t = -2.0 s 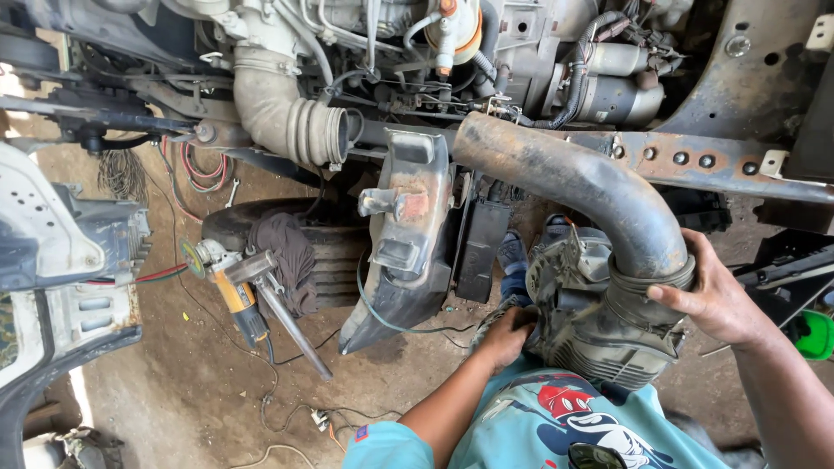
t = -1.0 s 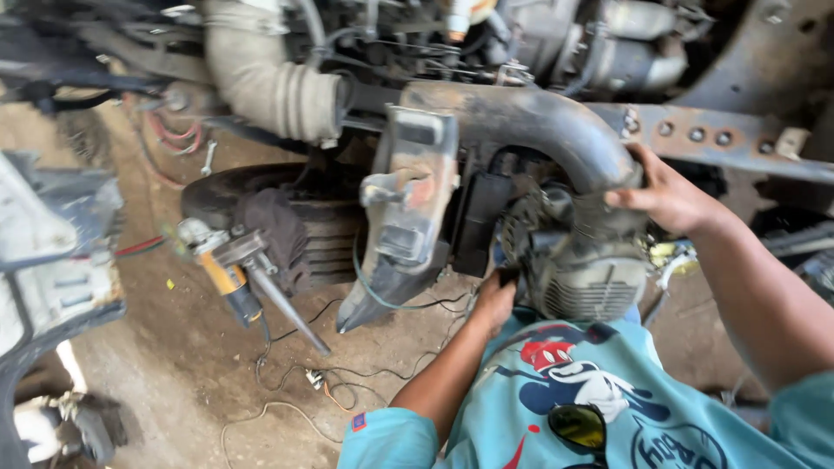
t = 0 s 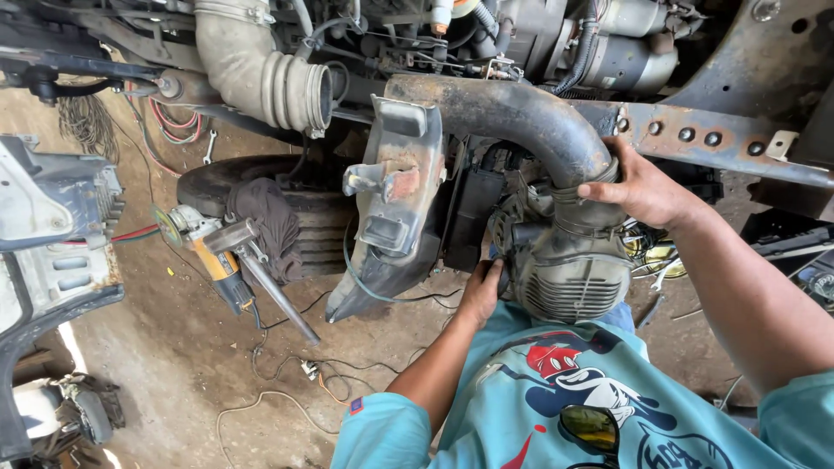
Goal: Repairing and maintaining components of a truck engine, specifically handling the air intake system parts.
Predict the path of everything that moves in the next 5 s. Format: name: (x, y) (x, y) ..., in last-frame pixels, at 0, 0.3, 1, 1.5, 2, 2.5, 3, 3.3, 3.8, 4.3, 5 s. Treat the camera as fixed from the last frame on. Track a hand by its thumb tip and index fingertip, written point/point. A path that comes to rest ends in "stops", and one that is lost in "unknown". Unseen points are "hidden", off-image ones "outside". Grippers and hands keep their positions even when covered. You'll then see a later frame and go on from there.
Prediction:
air cleaner housing with curved metal intake pipe: (571, 241) (574, 241) (561, 256) (566, 247) (568, 230) (559, 228) (573, 241) (560, 236) (572, 243) (566, 244) (556, 255)
left hand: (499, 262)/(503, 266) (504, 268)/(506, 262) (503, 280)/(492, 267) (516, 275)/(495, 270) (520, 264)/(498, 270) (507, 266)/(494, 262) (521, 286)/(500, 271) (510, 276)/(496, 268) (514, 290)/(499, 274) (503, 271)/(499, 262) (482, 266)/(497, 258)
right hand: (579, 194)/(595, 141) (587, 195)/(602, 143) (584, 212)/(602, 163) (606, 198)/(608, 166) (591, 165)/(590, 135) (576, 178)/(582, 136) (613, 212)/(618, 159) (584, 186)/(593, 139) (583, 175)/(594, 130) (579, 189)/(591, 140) (563, 208)/(604, 164)

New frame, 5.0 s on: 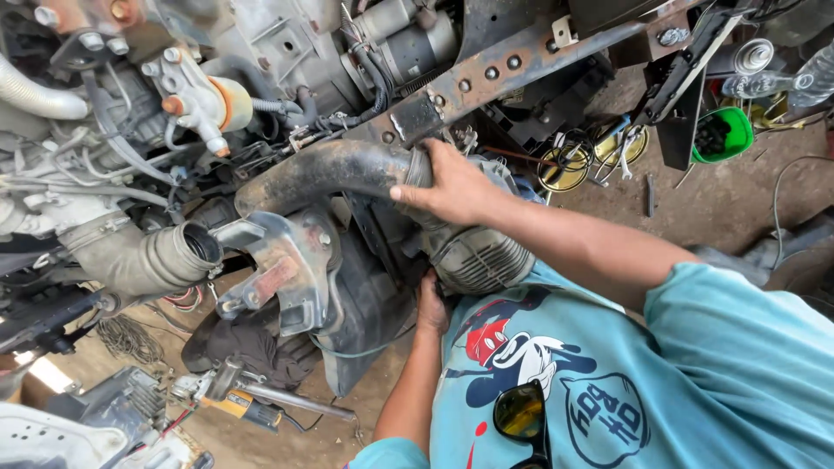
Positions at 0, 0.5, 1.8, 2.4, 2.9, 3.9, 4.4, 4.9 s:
air cleaner housing with curved metal intake pipe: (463, 227) (478, 247) (486, 215) (499, 211) (465, 226) (478, 232) (478, 237) (442, 250)
left hand: (431, 271)/(446, 256) (439, 277)/(459, 265) (452, 263)/(469, 252) (467, 264)/(476, 262) (453, 267)/(459, 263) (464, 281)/(455, 270) (458, 280)/(445, 271) (243, 183)/(196, 150)
right hand: (395, 198)/(422, 144) (415, 232)/(440, 155) (476, 144)/(487, 120) (499, 151)/(501, 137) (427, 161)/(422, 152) (440, 202)/(436, 138) (438, 208)/(433, 132) (443, 202)/(445, 127)

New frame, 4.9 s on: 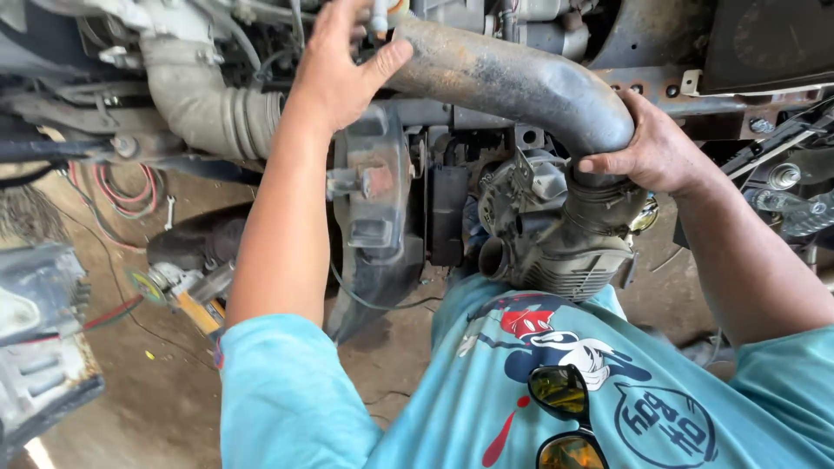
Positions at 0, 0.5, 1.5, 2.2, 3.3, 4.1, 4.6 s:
air cleaner housing with curved metal intake pipe: (573, 219) (579, 219) (569, 216) (561, 225) (535, 215) (544, 222) (543, 222)
left hand: (405, 52)/outside (427, 36)/(410, 41) (508, 226)/(503, 215) (500, 247)/(498, 246) (485, 247)/(477, 250) (494, 252)/(489, 258) (497, 253)/(490, 258)
right hand: (582, 171)/(600, 98) (579, 161)/(578, 107) (562, 149)/(568, 95) (539, 165)/(556, 115) (497, 158)/(509, 111) (515, 164)/(524, 117) (519, 163)/(527, 123)

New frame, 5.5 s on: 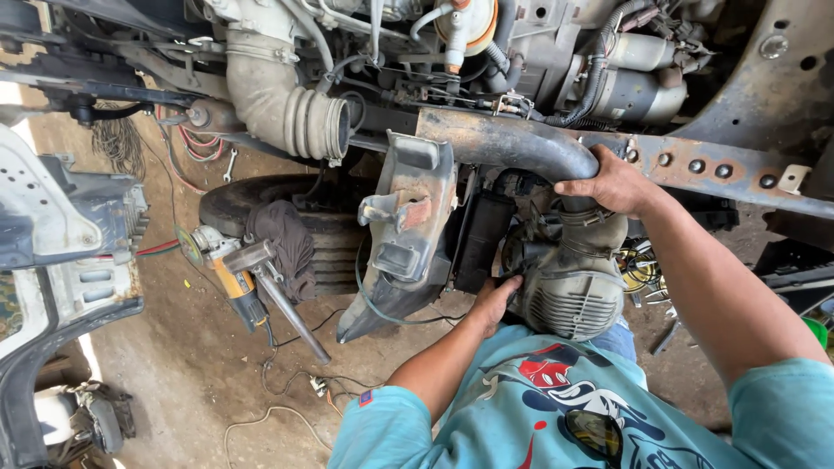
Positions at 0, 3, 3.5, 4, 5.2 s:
air cleaner housing with curved metal intake pipe: (576, 261) (696, 156) (607, 260) stops
left hand: (518, 277)/(506, 280) (670, 218)/(638, 156) (300, 301)/(305, 297) (281, 279)/(265, 280) (283, 243)/(276, 249)

